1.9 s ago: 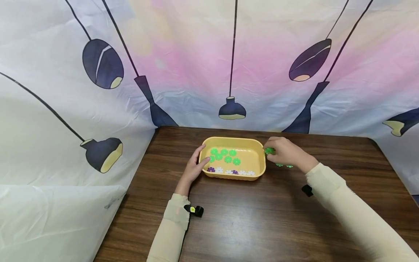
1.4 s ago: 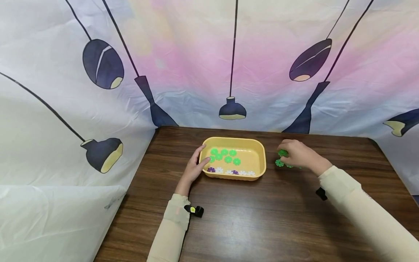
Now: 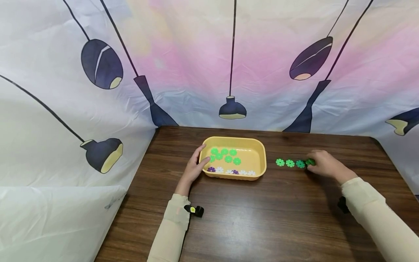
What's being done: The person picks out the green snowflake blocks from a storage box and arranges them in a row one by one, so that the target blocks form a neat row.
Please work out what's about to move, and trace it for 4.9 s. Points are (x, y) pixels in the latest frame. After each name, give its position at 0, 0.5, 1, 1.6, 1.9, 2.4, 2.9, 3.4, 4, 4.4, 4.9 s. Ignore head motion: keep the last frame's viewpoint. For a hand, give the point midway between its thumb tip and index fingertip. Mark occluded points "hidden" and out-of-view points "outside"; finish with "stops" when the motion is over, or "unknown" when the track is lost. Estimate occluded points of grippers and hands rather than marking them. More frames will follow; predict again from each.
right hand: (303, 163) (302, 166) (302, 166) (296, 157) (290, 154) (280, 149) (265, 145) (251, 145) (237, 155) (233, 158) (229, 164)

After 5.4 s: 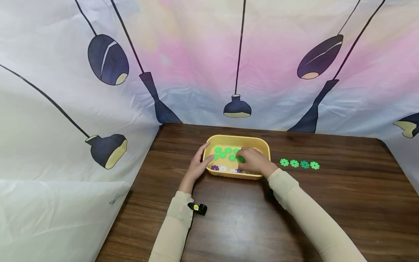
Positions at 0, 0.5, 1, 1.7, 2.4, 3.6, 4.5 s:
light green snowflake block: (241, 159) (242, 159) (241, 160) (241, 160) (242, 159) (241, 160) (251, 150)
right hand: (233, 162) (232, 162) (231, 163) (231, 164) (232, 165) (234, 161) (244, 150)

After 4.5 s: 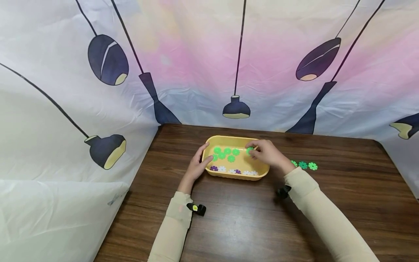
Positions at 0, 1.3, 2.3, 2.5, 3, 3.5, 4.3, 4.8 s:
light green snowflake block: (250, 151) (278, 149) (307, 157) (314, 160) (323, 167) stops
right hand: (243, 151) (272, 148) (301, 155) (309, 157) (318, 163) (318, 165) (309, 156) (291, 149)

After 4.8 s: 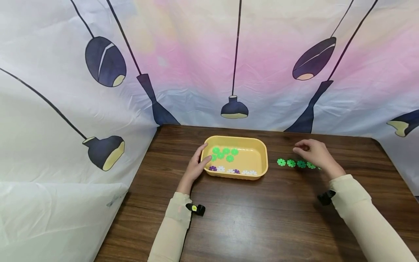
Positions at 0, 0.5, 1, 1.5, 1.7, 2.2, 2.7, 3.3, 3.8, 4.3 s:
light green snowflake block: (234, 152) (234, 152) (234, 152) (234, 152) (235, 152) (237, 154) (237, 154) (240, 149) (252, 145) (266, 145)
right hand: (290, 148) (267, 143) (243, 143) (231, 153) (231, 156) (230, 156) (229, 157) (233, 152) (246, 147) (262, 145)

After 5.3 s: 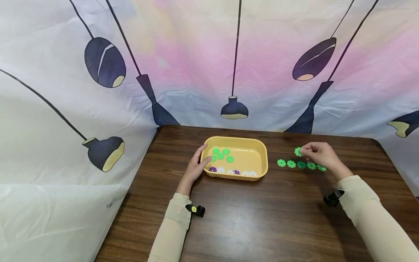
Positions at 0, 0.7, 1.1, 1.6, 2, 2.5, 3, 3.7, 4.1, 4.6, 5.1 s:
light green snowflake block: (299, 151) (319, 158) (330, 162) (332, 168) stops
right hand: (296, 151) (317, 158) (328, 162) (330, 167) (331, 168) (331, 168) (322, 158) (285, 148) (264, 146) (244, 149) (230, 155)

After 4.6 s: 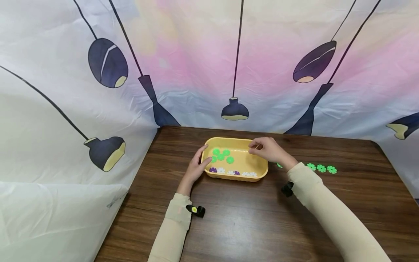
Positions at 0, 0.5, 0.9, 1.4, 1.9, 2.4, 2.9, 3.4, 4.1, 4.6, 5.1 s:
light green snowflake block: (230, 160) (230, 160) (230, 160) (231, 161) (231, 162) (231, 161) (232, 163) (232, 164) (232, 163) (233, 162) (241, 159)
right hand: (244, 150) (230, 156) (223, 160) (222, 162) (223, 165) (223, 164) (223, 166) (223, 168) (222, 167) (222, 165) (231, 163)

